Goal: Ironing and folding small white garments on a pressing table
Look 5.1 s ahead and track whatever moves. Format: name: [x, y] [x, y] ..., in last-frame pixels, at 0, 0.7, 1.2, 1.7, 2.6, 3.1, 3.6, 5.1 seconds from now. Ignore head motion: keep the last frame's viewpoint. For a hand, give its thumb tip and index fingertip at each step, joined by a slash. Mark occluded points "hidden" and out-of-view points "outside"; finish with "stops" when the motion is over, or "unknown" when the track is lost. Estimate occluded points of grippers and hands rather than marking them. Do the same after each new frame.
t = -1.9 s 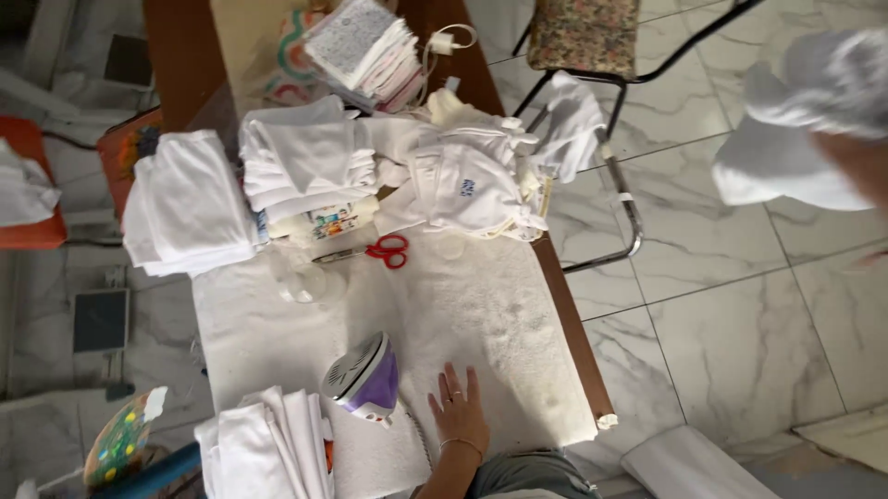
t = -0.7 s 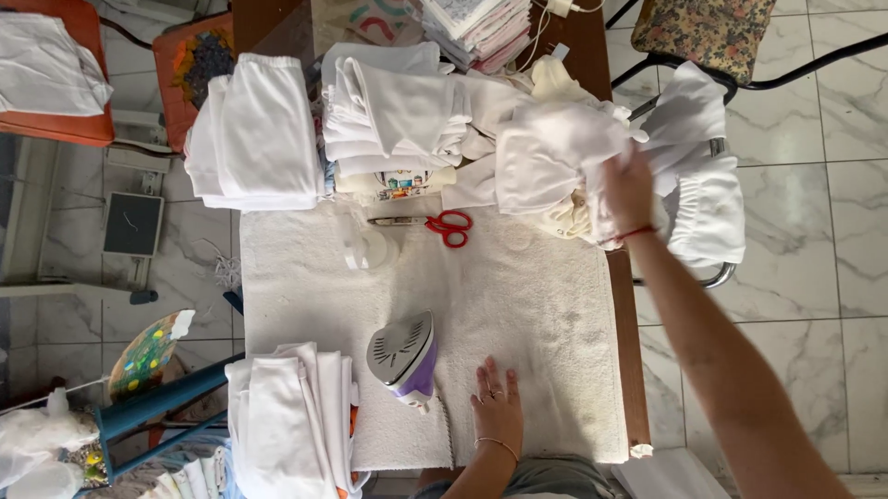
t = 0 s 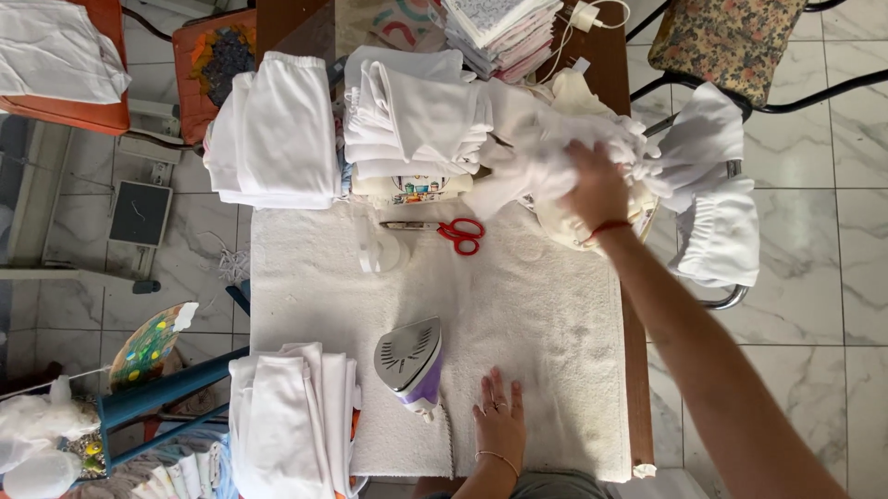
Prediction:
purple and white iron: [411, 365] [411, 365] [411, 365] [417, 375] [607, 382] [614, 372] stops
white baby hats with blue lettering: [562, 159] [576, 144] [569, 161] stops
left hand: [510, 419]/[515, 384] [510, 419]/[512, 384] [503, 434]/[513, 386] outside outside [269, 324]/[263, 319] [287, 289]/[287, 291] outside
right hand: [566, 185]/[565, 146] [581, 188]/[592, 127] [528, 347]/[522, 338] [430, 453]/[430, 414] [573, 439]/[591, 414] [579, 448]/[592, 431] [473, 490]/[493, 461] outside/[339, 493]

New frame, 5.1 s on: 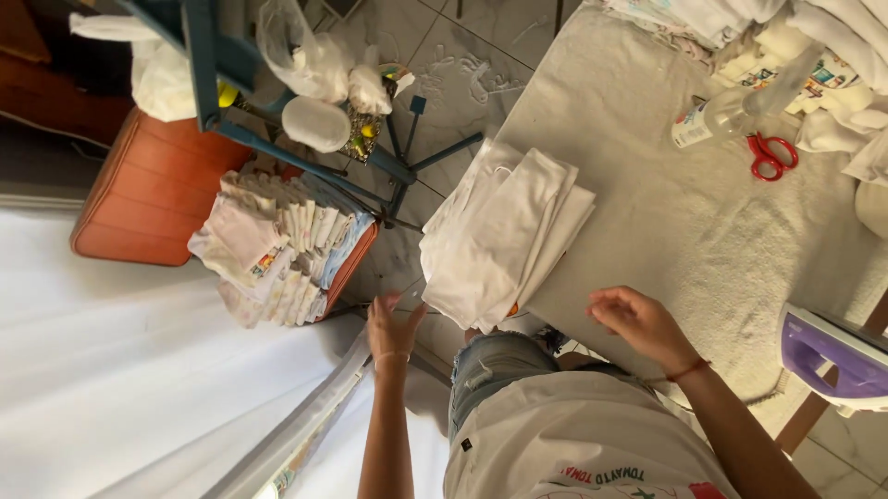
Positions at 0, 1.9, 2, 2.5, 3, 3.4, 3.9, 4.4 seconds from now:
stack of white baby garments: [502, 236] [479, 173] [514, 141] [590, 96] [587, 109] stops
white footed baby pants: hidden hidden hidden [617, 60] [603, 92] [648, 141] [794, 350] [780, 385]
left hand: [427, 307]/[398, 298] [441, 177]/[389, 155] [479, 130]/[424, 103] [566, 104]/[553, 74] [548, 143]/[545, 135] [621, 115]/[620, 139] outside outside
right hand: [595, 310]/[590, 297] [533, 239]/[500, 228] [565, 209]/[545, 197] [618, 182]/[605, 190] [595, 192]/[590, 181] [710, 188]/[700, 190] outside [788, 425]/[783, 406]

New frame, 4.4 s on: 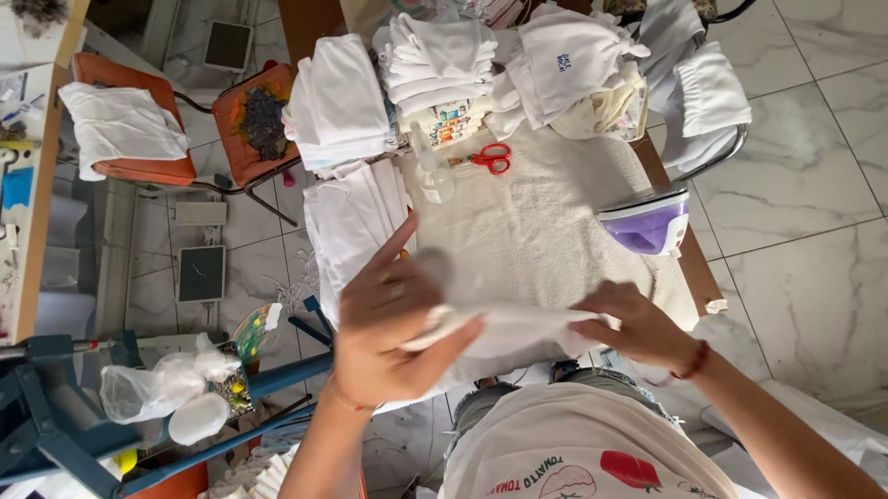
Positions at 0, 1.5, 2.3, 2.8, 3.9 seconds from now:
white footed baby pants: [506, 330] [498, 247] [498, 254] stops
left hand: [478, 317]/[415, 342] [573, 310]/[564, 309] [410, 372]/[384, 382] [464, 297]/[446, 292] [601, 329]/[596, 290]
right hand: [576, 329]/[568, 318] [584, 301]/[577, 296] [630, 319]/[631, 306] [597, 299]/[605, 299] [651, 289]/[672, 266]

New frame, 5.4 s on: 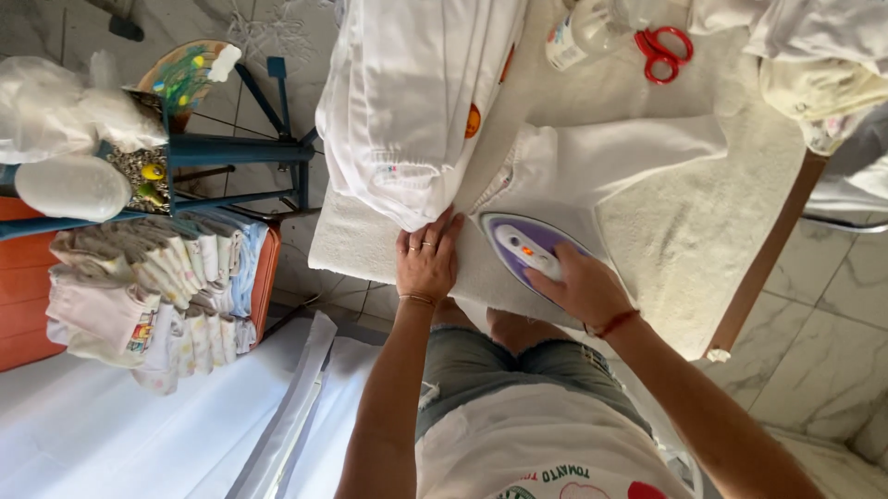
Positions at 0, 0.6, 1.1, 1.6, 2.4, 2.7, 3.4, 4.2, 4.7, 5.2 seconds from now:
purple and white iron: [538, 256] [587, 291] [606, 306] [596, 270] [530, 256] [586, 276] [713, 279] stops
white footed baby pants: [583, 180] [583, 180] [583, 180] [583, 180] [583, 180] [583, 180] [582, 206] [550, 322] [548, 264] [545, 258]
left hand: [451, 242]/[462, 217] [448, 241]/[459, 215] [448, 242]/[460, 216] [448, 243]/[460, 217] [450, 241]/[461, 216] [448, 243]/[462, 217] [546, 165]/[506, 137] [541, 275]/[509, 254] [561, 244]/[567, 230] [567, 252]/[576, 217]
right hand: [525, 271]/[558, 265] [580, 310]/[610, 305] [596, 324]/[626, 315] [583, 278]/[617, 281] [522, 275]/[552, 266] [577, 282]/[610, 285] [743, 276]/[801, 243] [619, 352]/[618, 336] [621, 306]/[628, 307] [644, 318]/[677, 297]

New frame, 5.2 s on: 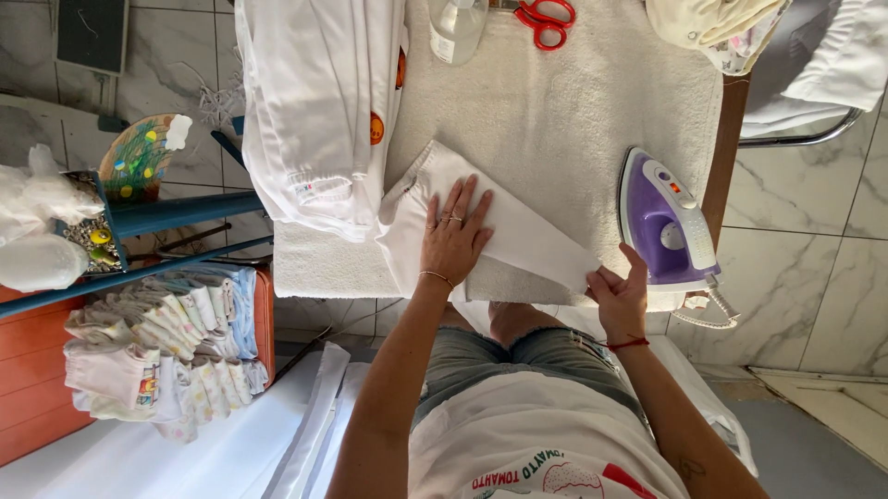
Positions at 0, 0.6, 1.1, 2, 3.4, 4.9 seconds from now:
purple and white iron: [666, 222] [666, 222] [666, 222] [477, 231] [486, 220] [576, 276]
white footed baby pants: [479, 238] [483, 238] [465, 232] [419, 236] stops
left hand: [493, 227]/[492, 192] [497, 228]/[495, 190] [568, 281]/[559, 231] [346, 256]/[339, 264] [339, 246]/[332, 258] [339, 244]/[334, 258]
right hand: [595, 276]/[624, 249] [583, 295]/[630, 252] [577, 304]/[599, 253] [452, 241]/[456, 207] [453, 227]/[462, 185] [563, 293]/[550, 283]

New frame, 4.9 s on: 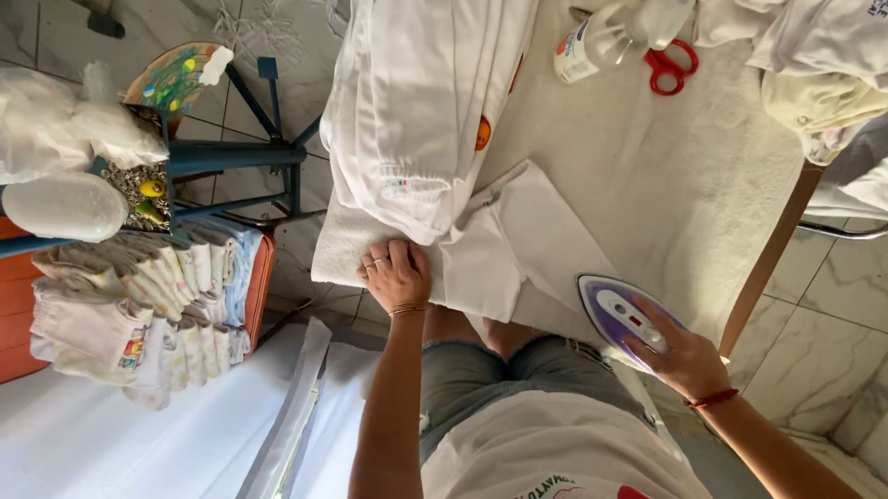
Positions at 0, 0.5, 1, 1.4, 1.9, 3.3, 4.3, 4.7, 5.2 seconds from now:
purple and white iron: [631, 322] [553, 253] [688, 278] [728, 257] stops
white footed baby pants: [516, 249] [516, 249] [552, 266] [587, 285] [621, 363] [539, 253] [571, 230] [573, 228] outside
left hand: [411, 245]/[403, 258] [410, 246]/[402, 257] [513, 237]/[512, 188] [541, 283]/[530, 256] [699, 399]/[759, 371] [472, 302]/[449, 299] [561, 203]/[563, 187] [585, 274]/[593, 224] [481, 270]/[491, 257]
right hand: [634, 343]/[626, 332] [558, 268]/[562, 223] [712, 288]/[731, 256] [675, 311]/[698, 283] [613, 377]/[603, 357] [581, 191]/[583, 182] [568, 256]/[579, 250] [559, 251]/[563, 253] [715, 32]/outside

